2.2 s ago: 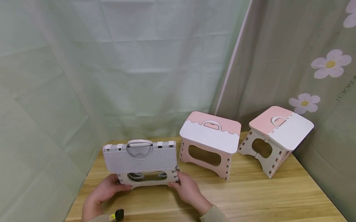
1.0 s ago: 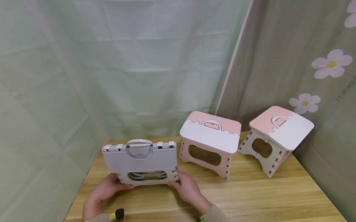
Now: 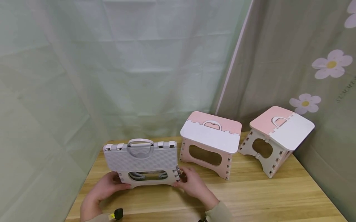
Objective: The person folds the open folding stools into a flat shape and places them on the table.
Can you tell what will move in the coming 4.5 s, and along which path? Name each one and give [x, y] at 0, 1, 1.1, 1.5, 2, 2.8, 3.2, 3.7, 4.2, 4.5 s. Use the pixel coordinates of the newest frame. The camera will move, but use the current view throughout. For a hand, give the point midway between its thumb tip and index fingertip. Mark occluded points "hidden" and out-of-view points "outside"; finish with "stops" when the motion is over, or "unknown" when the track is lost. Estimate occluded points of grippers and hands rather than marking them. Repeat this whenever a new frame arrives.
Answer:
gray and white folding stool: [142, 164] [142, 164] [142, 164] [143, 163] [144, 159] [140, 168] [135, 171] [128, 165] [124, 164] [123, 164]
left hand: [122, 181] [123, 180] [123, 181] [124, 180] [120, 180] [109, 187] [103, 188] [96, 180] [91, 178] [90, 180]
right hand: [169, 176] [169, 181] [169, 181] [169, 181] [168, 181] [160, 188] [152, 187] [143, 180] [136, 181] [136, 182]

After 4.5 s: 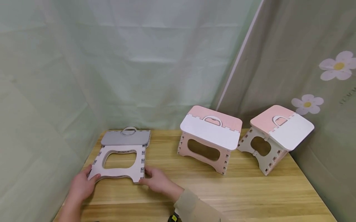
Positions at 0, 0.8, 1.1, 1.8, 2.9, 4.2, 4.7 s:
left hand: [87, 169] [86, 168] [86, 168] [84, 163] [112, 148] [159, 145] [163, 146]
right hand: [133, 174] [135, 177] [136, 176] [152, 176] [192, 170] [220, 156] [216, 155]

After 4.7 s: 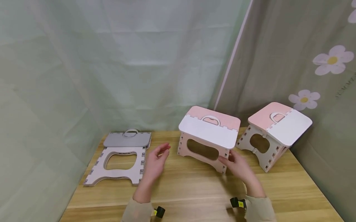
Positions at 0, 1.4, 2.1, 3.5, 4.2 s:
pink and white folding stool with pink legs: [207, 136] [203, 139] [201, 141] [198, 143] [199, 143]
left hand: [162, 147] [167, 152] [169, 156] [172, 167] [173, 167]
right hand: [215, 153] [215, 153] [214, 153] [209, 161] [207, 161]

